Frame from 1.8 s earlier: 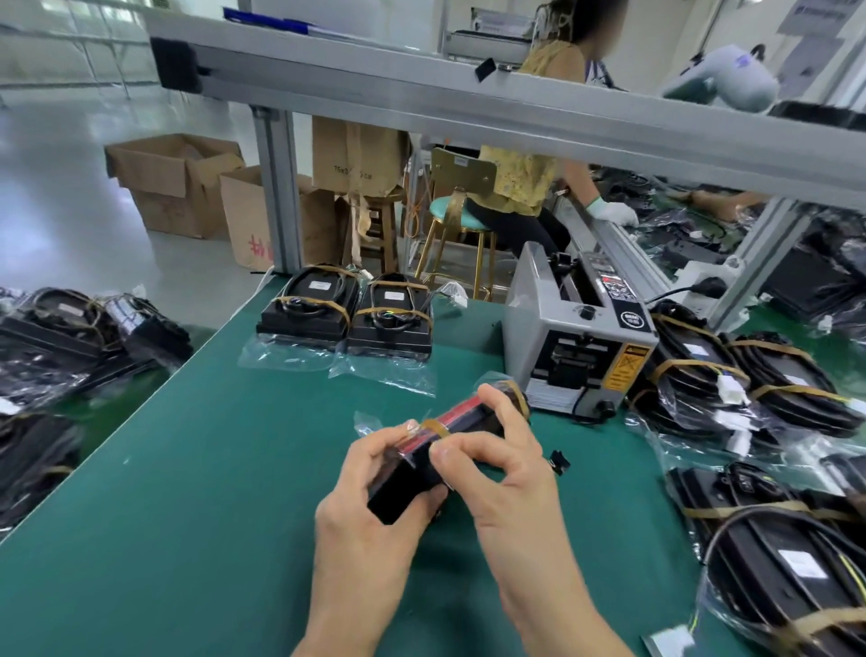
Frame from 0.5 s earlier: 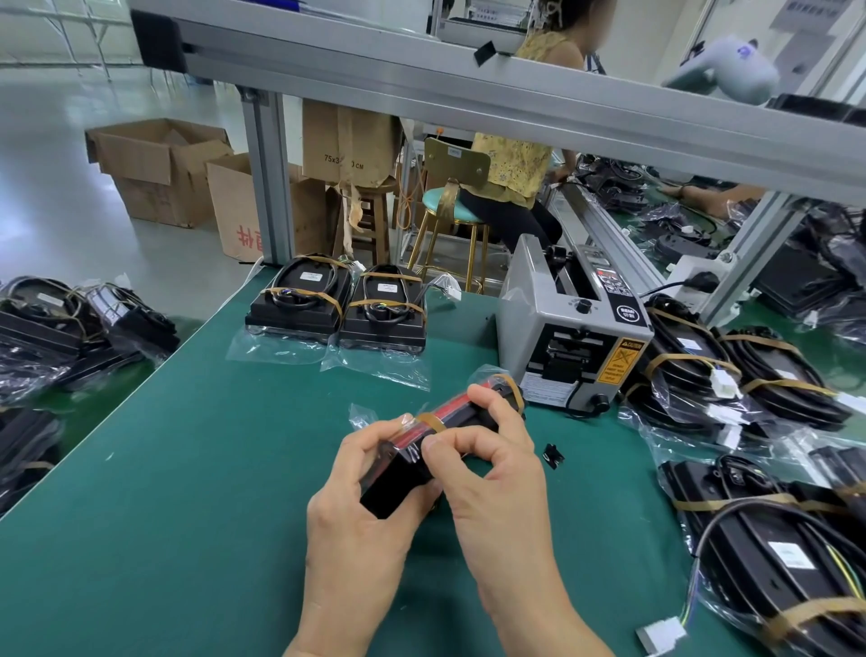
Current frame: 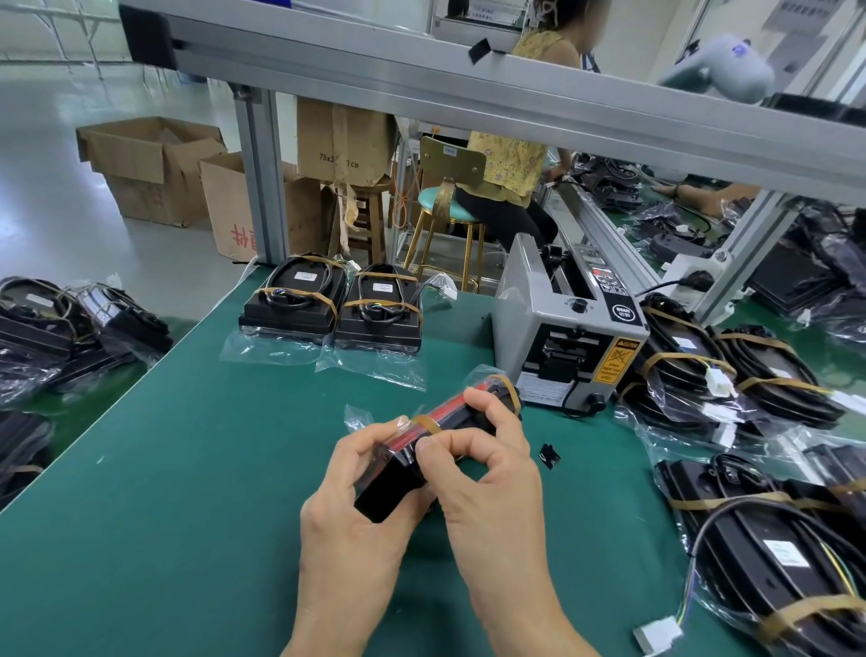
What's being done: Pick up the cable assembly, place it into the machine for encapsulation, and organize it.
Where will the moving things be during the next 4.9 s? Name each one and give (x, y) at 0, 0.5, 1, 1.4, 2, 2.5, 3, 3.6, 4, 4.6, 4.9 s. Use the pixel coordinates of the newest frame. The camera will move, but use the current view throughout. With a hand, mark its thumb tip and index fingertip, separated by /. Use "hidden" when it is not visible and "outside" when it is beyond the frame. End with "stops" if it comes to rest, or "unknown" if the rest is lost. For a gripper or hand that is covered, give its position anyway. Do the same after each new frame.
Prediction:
black and red lamp with cable, rubber-banded: (432, 442) (433, 444) (434, 445) (431, 443) (431, 444) (433, 444) (434, 445) (438, 468) (445, 472) (451, 465) (457, 458)
left hand: (436, 495)/(412, 439) (435, 498)/(415, 443) (438, 502)/(416, 443) (443, 500)/(412, 439) (439, 502)/(414, 443) (438, 502)/(414, 441) (438, 500)/(411, 440) (459, 440)/(446, 364) (460, 394)/(459, 406) (496, 468)/(517, 399) (477, 403)/(475, 390)
right hand: (417, 447)/(412, 458) (414, 446)/(410, 458) (417, 451)/(412, 461) (417, 448)/(414, 457) (413, 446)/(413, 463) (412, 453)/(412, 458) (398, 453)/(431, 410) (484, 435)/(465, 408) (470, 421)/(469, 419) (487, 389)/(485, 403) (596, 378)/(585, 375)

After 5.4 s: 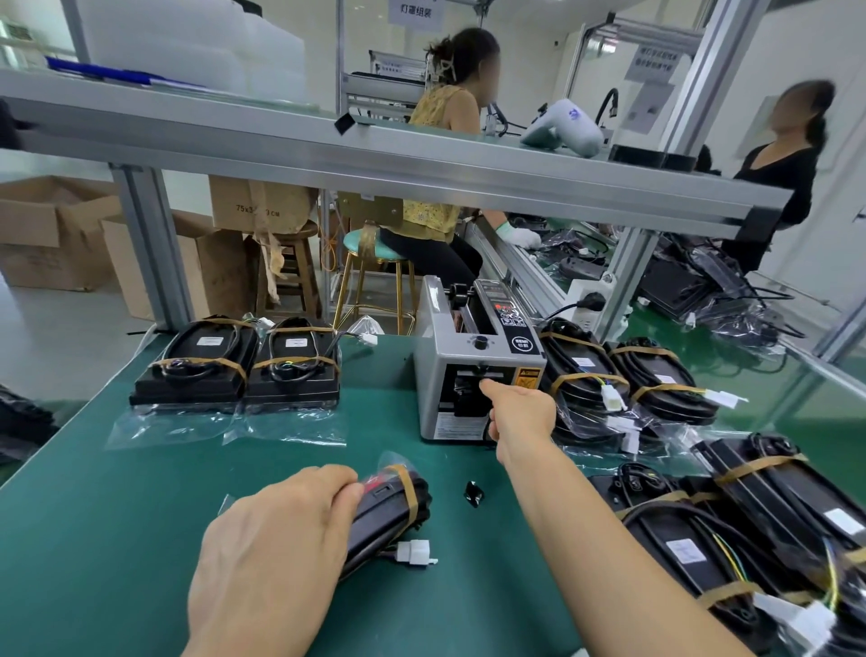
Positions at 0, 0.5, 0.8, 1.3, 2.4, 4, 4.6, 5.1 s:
black and red lamp with cable, rubber-banded: (355, 524) (341, 523) (339, 528) (337, 528) (346, 528) (224, 481) (122, 458) (118, 461)
left hand: (360, 460)/(356, 453) (359, 536)/(359, 470) (365, 539)/(355, 482) (365, 542)/(373, 485) (365, 541)/(360, 500) (155, 542)/(178, 462) (52, 472)/(67, 495) (12, 475)/(40, 495)
right hand: (481, 384)/(486, 390) (409, 441)/(402, 450) (385, 482)/(379, 494) (382, 486)/(378, 500) (377, 476)/(391, 460) (245, 470)/(258, 418) (65, 478)/(143, 486) (117, 475)/(203, 455)

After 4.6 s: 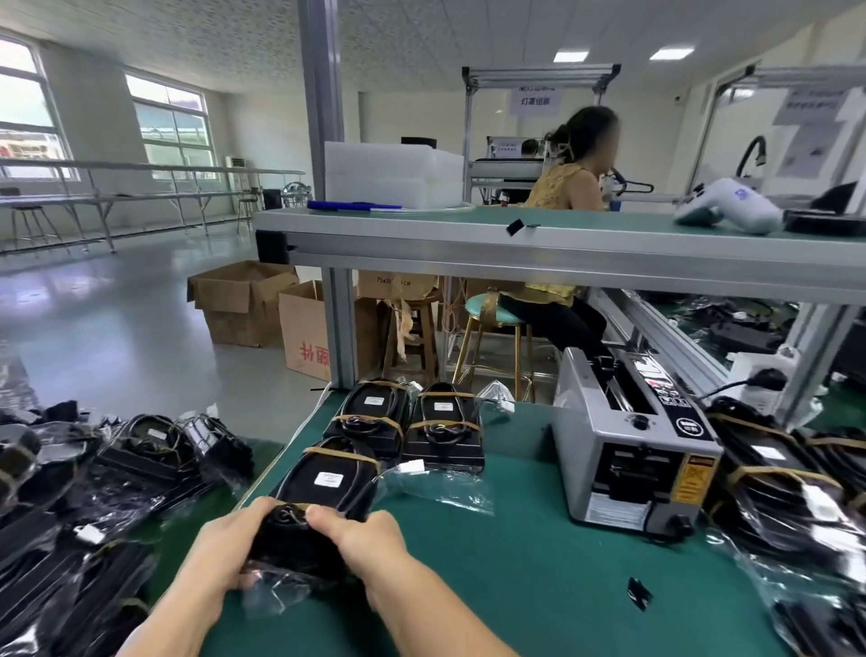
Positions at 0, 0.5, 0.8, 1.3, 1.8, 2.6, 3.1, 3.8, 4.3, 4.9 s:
black and red lamp with cable, rubber-banded: outside outside outside outside outside (575, 637) (526, 590) (503, 609) (499, 583) (511, 580)
left hand: (279, 503)/(286, 525) (252, 502)/(261, 520) unknown
right hand: (298, 511)/(333, 526) (329, 514)/(378, 506) outside/(549, 552) outside outside outside/(642, 530) (564, 482)/(545, 496) (586, 525)/(584, 531) (642, 475)/(651, 487) (663, 462)/(664, 467)

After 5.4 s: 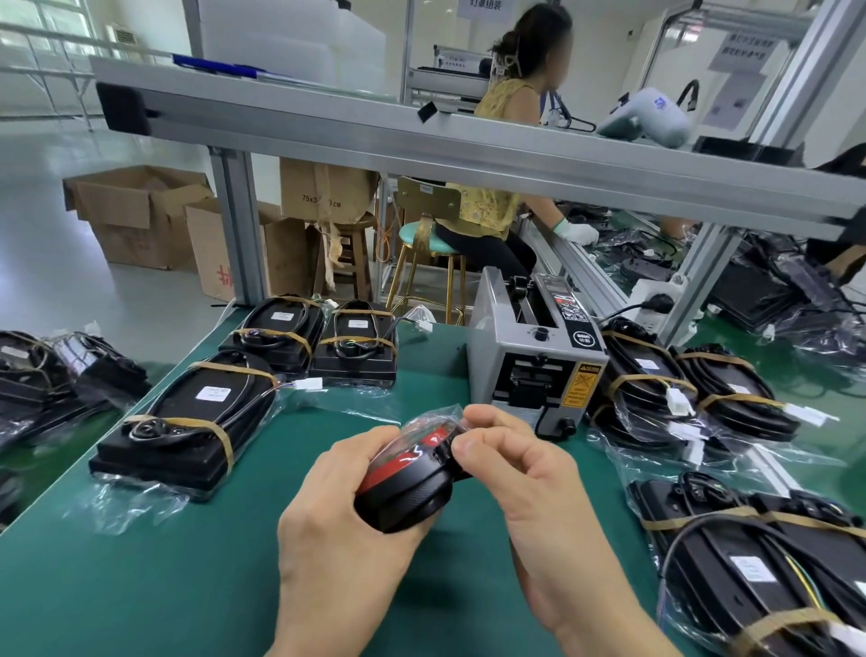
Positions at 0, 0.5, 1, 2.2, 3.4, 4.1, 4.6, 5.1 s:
black and red lamp with cable, rubber-banded: (406, 481) (405, 480) (411, 479) (413, 470) (393, 492) (385, 495) (386, 485) (398, 483)
left hand: (444, 513)/(414, 434) (450, 511)/(410, 427) (448, 509)/(422, 439) (352, 510)/(320, 399) (359, 530)/(381, 440) (340, 445)/(351, 448) (344, 521)/(355, 444) (366, 537)/(365, 464)
right hand: (448, 446)/(448, 471) (440, 448)/(440, 475) (448, 442)/(465, 410) (450, 508)/(445, 434) (359, 442)/(365, 449) (343, 429)/(355, 439) (457, 367)/(451, 377) (536, 376)/(536, 380)

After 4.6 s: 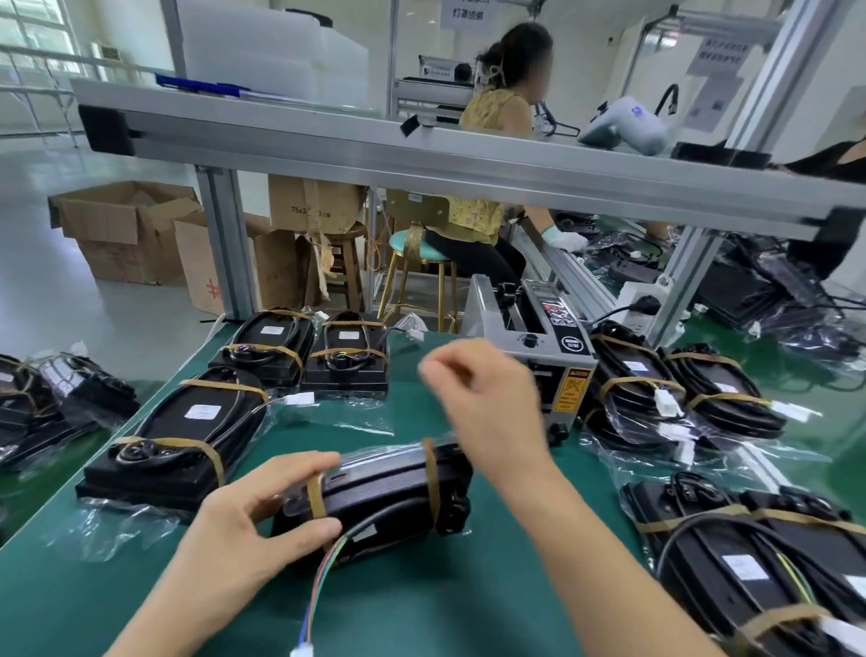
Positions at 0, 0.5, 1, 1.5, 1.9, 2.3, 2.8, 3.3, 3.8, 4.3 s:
black and red lamp with cable, rubber-banded: (379, 499) (391, 496) (394, 496) (385, 525) (383, 523) (383, 521) (389, 524) (372, 517) (400, 501) (415, 496)
left hand: (338, 537)/(347, 458) (360, 552)/(358, 479) (378, 545)/(361, 478) (401, 573)/(381, 500) (397, 570)/(378, 497) (405, 564)/(377, 496) (405, 574)/(382, 503) (344, 577)/(341, 499) (436, 523)/(451, 446) (449, 520)/(463, 451)
right hand: (447, 377)/(441, 387) (527, 382)/(527, 386) (531, 371)/(537, 382) (386, 512)/(381, 523) (383, 509)/(371, 522) (383, 508)/(373, 509) (392, 510)/(419, 457) (471, 460)/(481, 412) (450, 446)/(438, 457) (436, 449)/(437, 456)

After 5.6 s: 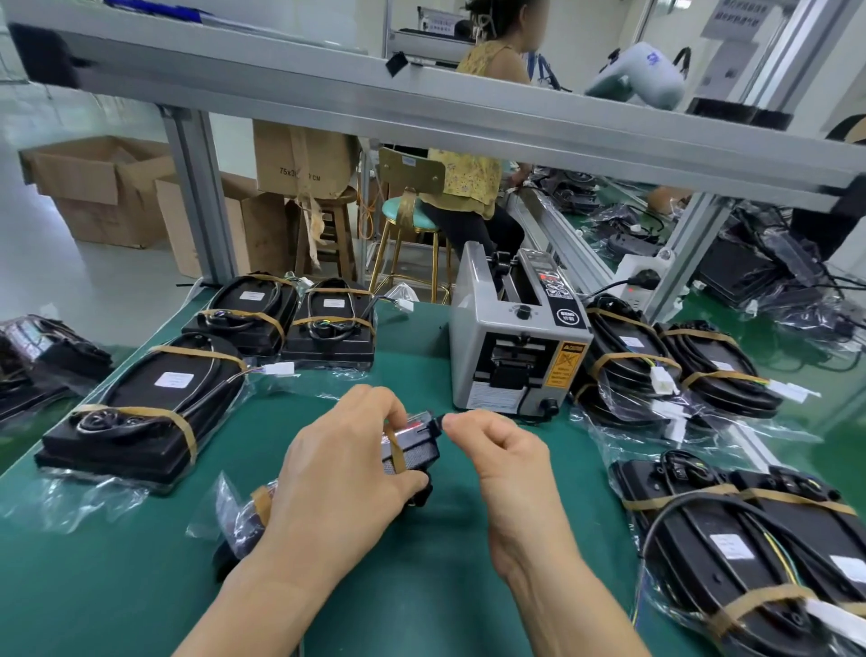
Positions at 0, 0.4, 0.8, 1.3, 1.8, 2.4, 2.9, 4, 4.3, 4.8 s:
black and red lamp with cable, rubber-banded: (386, 467) (385, 466) (387, 465) (391, 465) (386, 454) (380, 463) (384, 459) (385, 426) stops
left hand: (428, 480)/(402, 433) (428, 476)/(401, 433) (426, 470)/(417, 433) (419, 471)/(415, 442) (416, 484)/(408, 401) (359, 509)/(331, 369) (389, 506)/(395, 404) (422, 482)/(395, 390) (429, 480)/(402, 394) (426, 476)/(397, 390)
right hand: (439, 421)/(437, 438) (428, 428)/(418, 437) (426, 429)/(417, 444) (446, 415)/(467, 391) (435, 426)/(461, 380) (418, 377)/(411, 394) (459, 381)/(455, 389) (486, 345)/(474, 351) (429, 394)/(428, 409) (414, 391)/(413, 406)

